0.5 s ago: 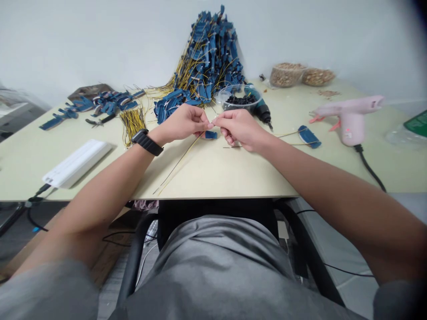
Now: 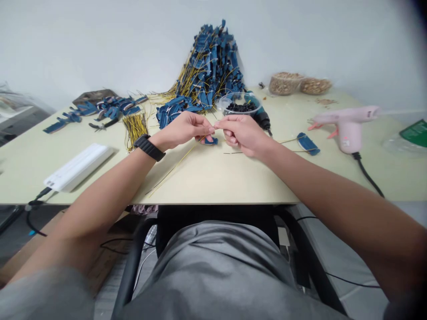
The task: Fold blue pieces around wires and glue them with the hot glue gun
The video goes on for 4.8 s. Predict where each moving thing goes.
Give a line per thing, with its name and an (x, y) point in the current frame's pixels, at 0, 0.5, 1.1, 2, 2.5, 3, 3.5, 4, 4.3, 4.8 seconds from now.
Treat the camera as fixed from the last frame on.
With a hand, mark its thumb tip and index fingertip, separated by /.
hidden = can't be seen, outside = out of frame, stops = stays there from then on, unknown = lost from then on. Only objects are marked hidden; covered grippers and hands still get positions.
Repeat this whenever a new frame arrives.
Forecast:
yellow and black wire pair: (179, 161) (174, 169) (166, 167) (168, 168) (171, 174) (173, 173) (173, 175) (174, 173) stops
left hand: (220, 134)/(211, 137) (198, 133)/(190, 134) (202, 141)/(192, 145) (201, 140)/(193, 144) (198, 139)/(190, 145) (198, 139)/(189, 144) (199, 138)/(189, 145) (198, 138)/(192, 144) stops
right hand: (213, 127)/(224, 130) (211, 130)/(211, 132) (207, 138)/(200, 138) (207, 138)/(197, 132) (207, 138)/(198, 138) (206, 138)/(198, 141) (207, 138)/(198, 140) (206, 138)/(200, 142) (207, 138)/(199, 142) (208, 136)/(198, 137)

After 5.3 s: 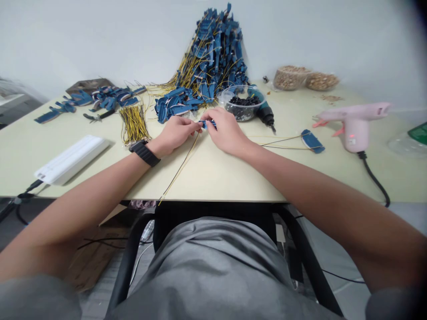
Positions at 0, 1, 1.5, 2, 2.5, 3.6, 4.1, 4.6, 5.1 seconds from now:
left hand: (201, 125)/(197, 135) (206, 120)/(201, 133) (208, 120)/(202, 134) (207, 122)/(202, 132) (206, 124)/(203, 130) (208, 125)/(202, 134) (206, 124)/(202, 132) (208, 123)/(204, 130) (204, 125)/(202, 128)
right hand: (210, 122)/(199, 126) (204, 111)/(202, 120) (206, 115)/(202, 120) (207, 115)/(203, 120) (206, 117)/(202, 120) (205, 119)/(206, 121) (206, 115)/(205, 118) stops

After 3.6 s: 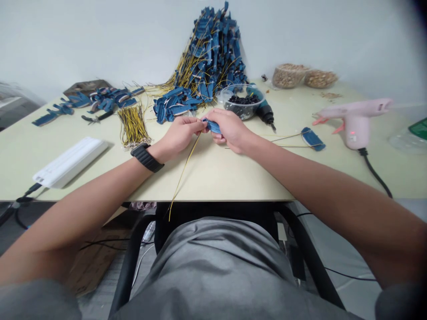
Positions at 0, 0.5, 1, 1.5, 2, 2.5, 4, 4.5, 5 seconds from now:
left hand: (207, 125)/(202, 133) (205, 123)/(201, 132) (207, 122)/(203, 129) (203, 124)/(201, 128) (205, 125)/(198, 131) (214, 115)/(207, 129) (221, 117)/(207, 133) (225, 124)/(205, 134) (212, 128)/(204, 128)
right hand: (204, 118)/(205, 121) (205, 114)/(204, 117) (205, 114)/(204, 117) (206, 115)/(205, 117) (204, 114)/(205, 118) (207, 110)/(207, 115) unknown

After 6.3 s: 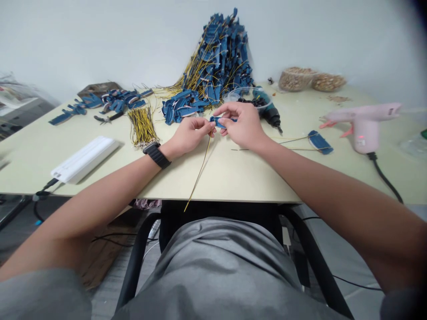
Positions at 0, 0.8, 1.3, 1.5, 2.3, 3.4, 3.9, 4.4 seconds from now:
left hand: (223, 119)/(211, 136) (217, 130)/(210, 118) (215, 128)/(211, 117) (213, 127)/(211, 117) (211, 123)/(211, 118) (208, 130)/(211, 118) (210, 129)/(212, 119) (218, 129)/(208, 116)
right hand: (210, 118)/(211, 118) (211, 122)/(215, 113) (214, 122)/(217, 111) (215, 123)/(216, 111) (217, 124)/(215, 112) (216, 121)/(214, 113) (213, 122)/(214, 113) (214, 124)/(210, 117)

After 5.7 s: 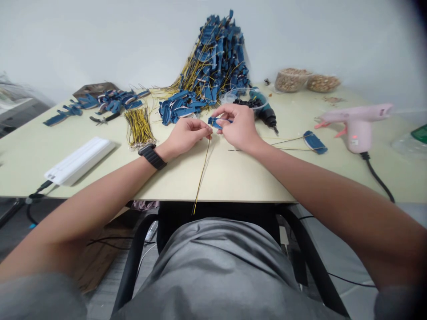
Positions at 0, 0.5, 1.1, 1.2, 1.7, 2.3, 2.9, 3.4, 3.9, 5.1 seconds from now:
yellow and black wire pair: (203, 171) (204, 170) (203, 169) (203, 169) (202, 169) (206, 173) (206, 174) (205, 173) (200, 169) (185, 164)
left hand: (213, 130)/(210, 137) (209, 136)/(208, 136) (207, 136)/(207, 139) (207, 137)/(207, 139) (208, 140)/(206, 138) (215, 133)/(209, 142) (218, 129)/(208, 136) (212, 130)/(206, 136) (211, 138)/(204, 130) (210, 130)/(204, 138)
right hand: (211, 121)/(208, 119) (216, 122)/(209, 119) (216, 123)/(208, 120) (216, 124)/(207, 121) (217, 124)/(207, 121) (217, 125)/(207, 123) (213, 127)/(205, 126) (213, 128)/(203, 128) (216, 127)/(207, 126) (217, 126)/(208, 125)

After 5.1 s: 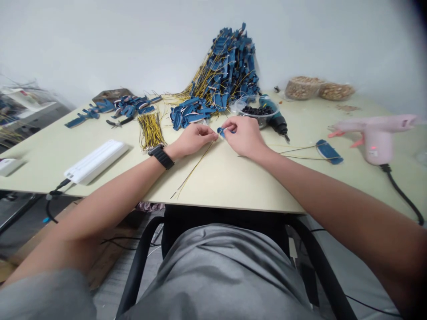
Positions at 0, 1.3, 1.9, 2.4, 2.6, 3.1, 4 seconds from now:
yellow and black wire pair: (193, 169) (207, 174) stops
left hand: (219, 136)/(213, 143) (173, 108)/(176, 102) (140, 148)/(146, 143) (141, 147)/(144, 146) (140, 146)/(148, 144) (145, 147)/(146, 148) (141, 112)/(146, 118)

